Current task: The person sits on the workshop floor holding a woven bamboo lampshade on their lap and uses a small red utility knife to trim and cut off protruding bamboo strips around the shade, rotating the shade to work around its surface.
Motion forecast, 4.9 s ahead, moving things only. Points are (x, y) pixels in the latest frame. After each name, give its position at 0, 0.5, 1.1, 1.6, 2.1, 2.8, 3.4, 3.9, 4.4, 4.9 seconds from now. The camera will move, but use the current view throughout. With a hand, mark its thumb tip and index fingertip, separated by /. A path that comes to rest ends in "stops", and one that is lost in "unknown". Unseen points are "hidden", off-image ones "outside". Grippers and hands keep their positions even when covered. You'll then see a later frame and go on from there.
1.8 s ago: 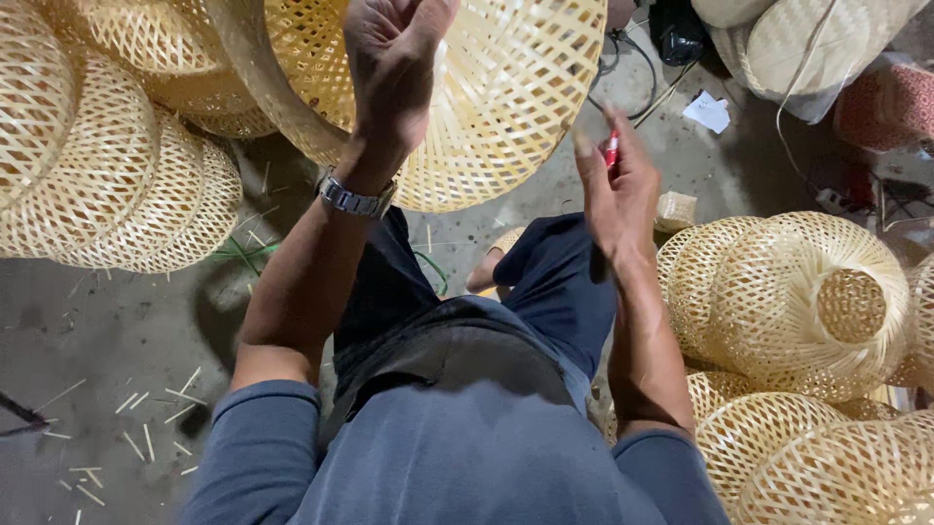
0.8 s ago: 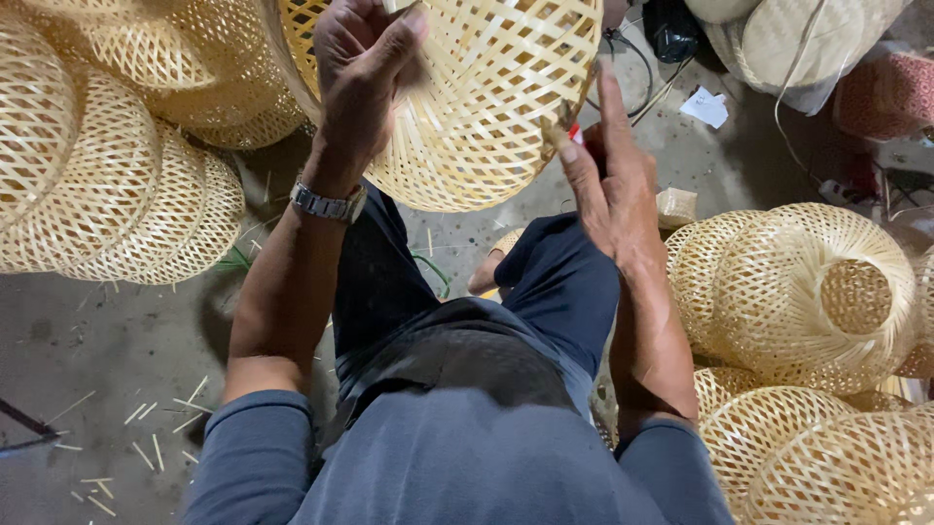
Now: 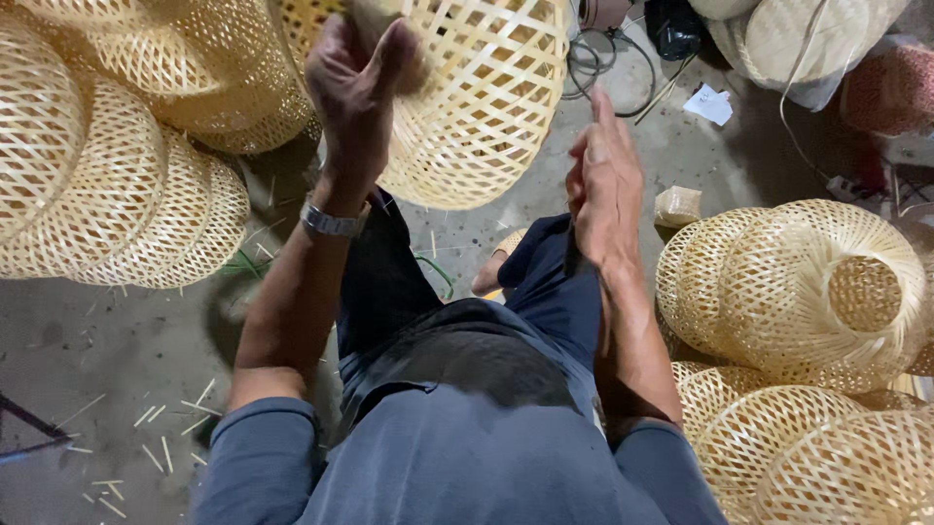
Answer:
woven bamboo lampshade: (438, 80) (427, 57) (430, 60) (427, 58) (408, 53) (414, 62) (446, 85) (449, 102) stops
small red utility knife: (576, 190) (562, 153) (587, 203) (571, 150) (567, 142) (661, 182) (612, 118) (594, 118) (608, 124) (560, 149)
left hand: (398, 41)/(397, 35) (431, 81)/(396, 69) (429, 70)/(397, 83) (432, 83)/(403, 78) (450, 99)/(408, 78) (395, 65)/(372, 61) (396, 72)/(399, 41) (380, 77)/(395, 55) (374, 72)/(390, 48) (369, 65)/(384, 38)
right hand: (595, 129)/(583, 126) (561, 131)/(601, 62) (629, 112)/(666, 66) (573, 140)/(615, 72) (563, 119)/(596, 49) (710, 101)/(757, 62) (535, 139)/(573, 59) (511, 163)/(554, 66) (580, 121)/(581, 62) (536, 169)/(567, 76)

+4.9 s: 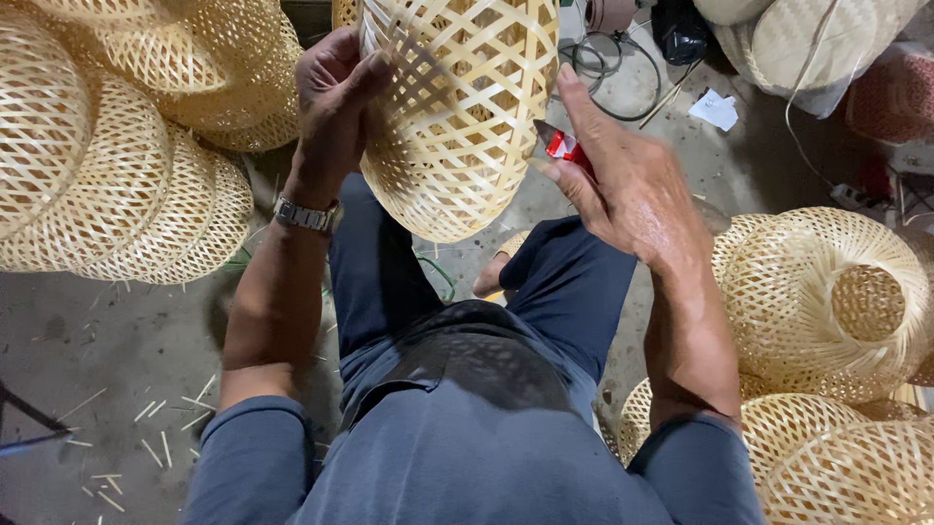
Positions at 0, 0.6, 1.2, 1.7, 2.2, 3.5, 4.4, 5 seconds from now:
small red utility knife: (566, 149) (565, 153) (553, 158) (561, 155) (606, 161) (570, 139) (559, 138) (572, 161)
left hand: (378, 64)/(394, 38) (385, 43)/(408, 50) (397, 41)/(409, 40) (400, 45)/(413, 51) (391, 43)/(408, 24) (390, 22)/(414, 31) (394, 28)/(415, 33) (420, 45)/(430, 64)
right hand: (542, 169)/(575, 76) (549, 153)/(540, 118) (541, 180)/(557, 85) (539, 178)/(531, 126) (605, 131)/(597, 101) (545, 153)/(545, 96) (543, 160)/(569, 79) (563, 184)/(540, 134)

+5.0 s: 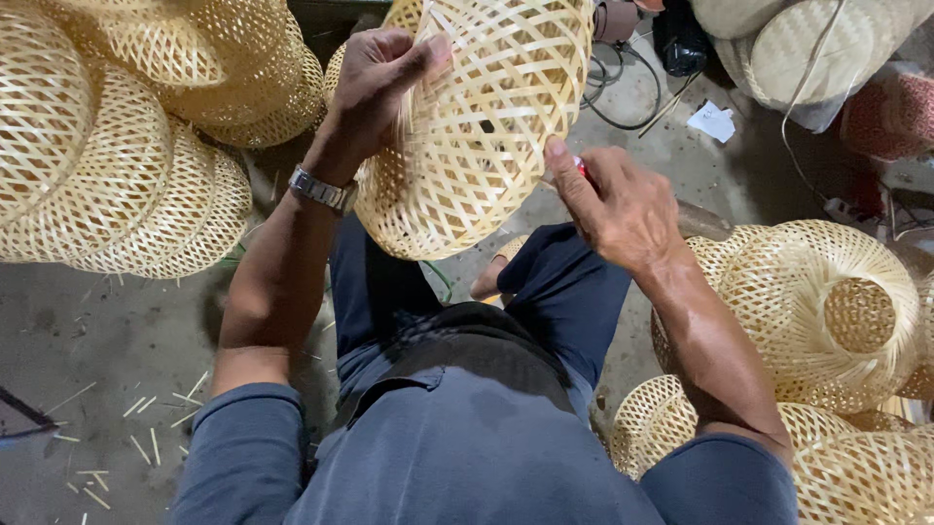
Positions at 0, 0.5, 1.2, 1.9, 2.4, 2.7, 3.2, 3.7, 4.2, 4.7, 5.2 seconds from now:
woven bamboo lampshade: (464, 117) (470, 78) (472, 94) (458, 81) (449, 64) (449, 64) (446, 67) (463, 83) (455, 85) (435, 77) (416, 70)
small red utility knife: (579, 168) (624, 170) (592, 157) (579, 136) (568, 118) (570, 113) (575, 110) (585, 112) (594, 113) (564, 120) (536, 128)
left hand: (434, 50)/(442, 68) (387, 2)/(413, 6) (418, 21)/(431, 24) (446, 25)/(419, 53) (470, 22)/(444, 6) (476, 29)/(444, 16) (472, 31)/(442, 32) (495, 25)/(469, 24) (505, 30)/(474, 18) unknown
right hand: (569, 191)/(550, 141) (635, 149)/(647, 113) (533, 153)/(570, 126) (589, 147)/(604, 100) (546, 128)/(608, 49) (547, 122)/(614, 49) (551, 131)/(553, 69) (560, 117)/(570, 73) (577, 132)/(548, 83) (692, 69)/(712, 36) (519, 136)/(573, 53)

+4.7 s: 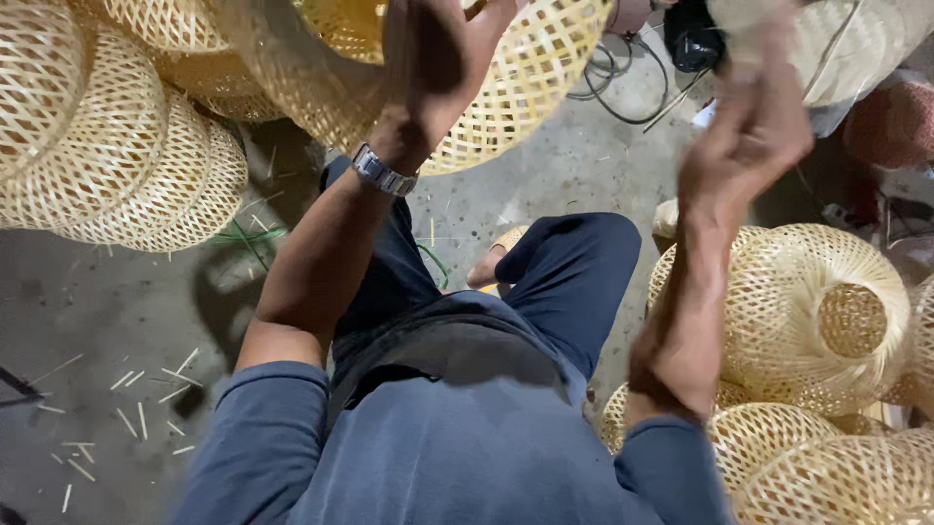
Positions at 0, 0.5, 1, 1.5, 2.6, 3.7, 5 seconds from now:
woven bamboo lampshade: (453, 59) (433, 50) (439, 50) (448, 55) (450, 44) (444, 30) (478, 31)
small red utility knife: (585, 113) (554, 119) (552, 110) (562, 99) (568, 106) (601, 86) (640, 106)
right hand: (721, 66)/(749, 33) (536, 126)/(599, 41) (528, 115)/(590, 25) (528, 107)/(531, 54) (541, 115)/(617, 20) (574, 94)/outside (619, 116)/(695, 21)

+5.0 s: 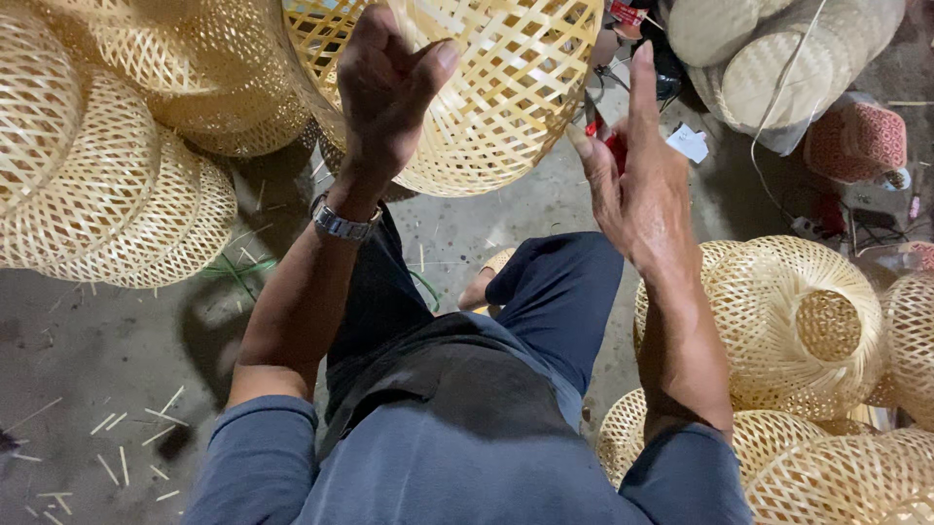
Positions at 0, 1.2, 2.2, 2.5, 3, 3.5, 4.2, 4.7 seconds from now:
woven bamboo lampshade: (452, 76) (462, 84) (453, 79) (448, 67) (439, 89) (432, 102) (409, 90) (417, 102)
small red utility knife: (601, 137) (626, 96) (575, 144) (578, 141) (591, 116) (586, 148) (526, 135) (521, 134)
left hand: (445, 54)/(418, 51) (434, 69)/(409, 67) (447, 70)/(409, 58) (452, 79)/(409, 69) (457, 58)/(414, 66) (449, 39)/(442, 75) (489, 44)/(455, 6) (477, 48)/(462, 24)
right hand: (583, 146)/(642, 64) (618, 104)/(615, 56) (555, 157)/(616, 61) (558, 153)/(617, 56) (569, 130)/(571, 87) (576, 149)/(613, 89) (505, 149)/(563, 60) (489, 160)/(483, 107)

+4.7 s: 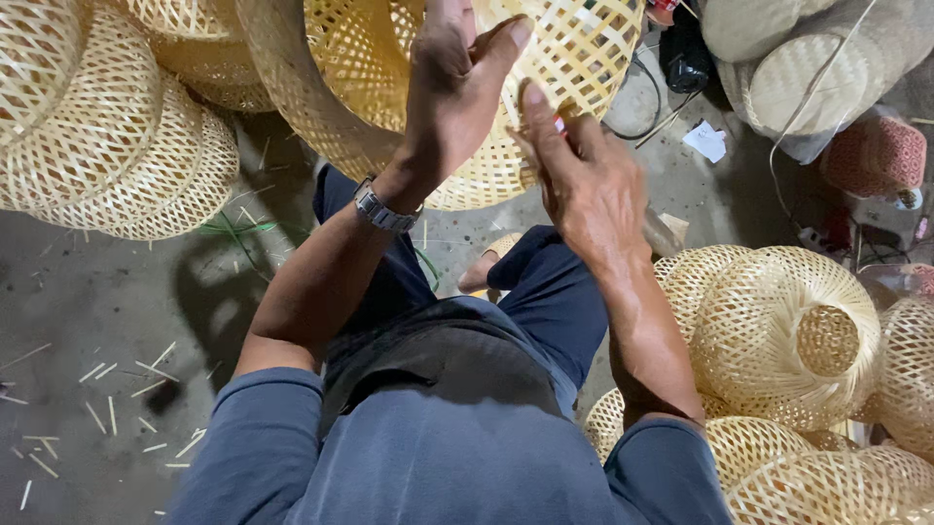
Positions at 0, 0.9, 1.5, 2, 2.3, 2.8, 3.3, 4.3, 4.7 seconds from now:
woven bamboo lampshade: (452, 80) (417, 62) (509, 68) (514, 64) (533, 103) (532, 119) (521, 111) (481, 91) (501, 85)
small red utility knife: (560, 127) (567, 119) (576, 227) (580, 278) (560, 292) (569, 214) (603, 189) (577, 164) (594, 159)
left hand: (525, 27)/outside (524, 41)/outside (490, 49)/(456, 27) (437, 5)/(446, 43) (470, 48)/(464, 64) (472, 42)/(463, 59) (463, 44)/(454, 52) (512, 48)/(499, 35) (497, 61)/(475, 39)
right hand: (521, 150)/(524, 94) (543, 134)/(585, 60) (548, 205)/(571, 157) (591, 241)/(562, 234) (564, 259)/(546, 249) (602, 177)/(563, 186) (595, 171)/(572, 174) (569, 168)/(614, 120) (582, 164)/(653, 121)

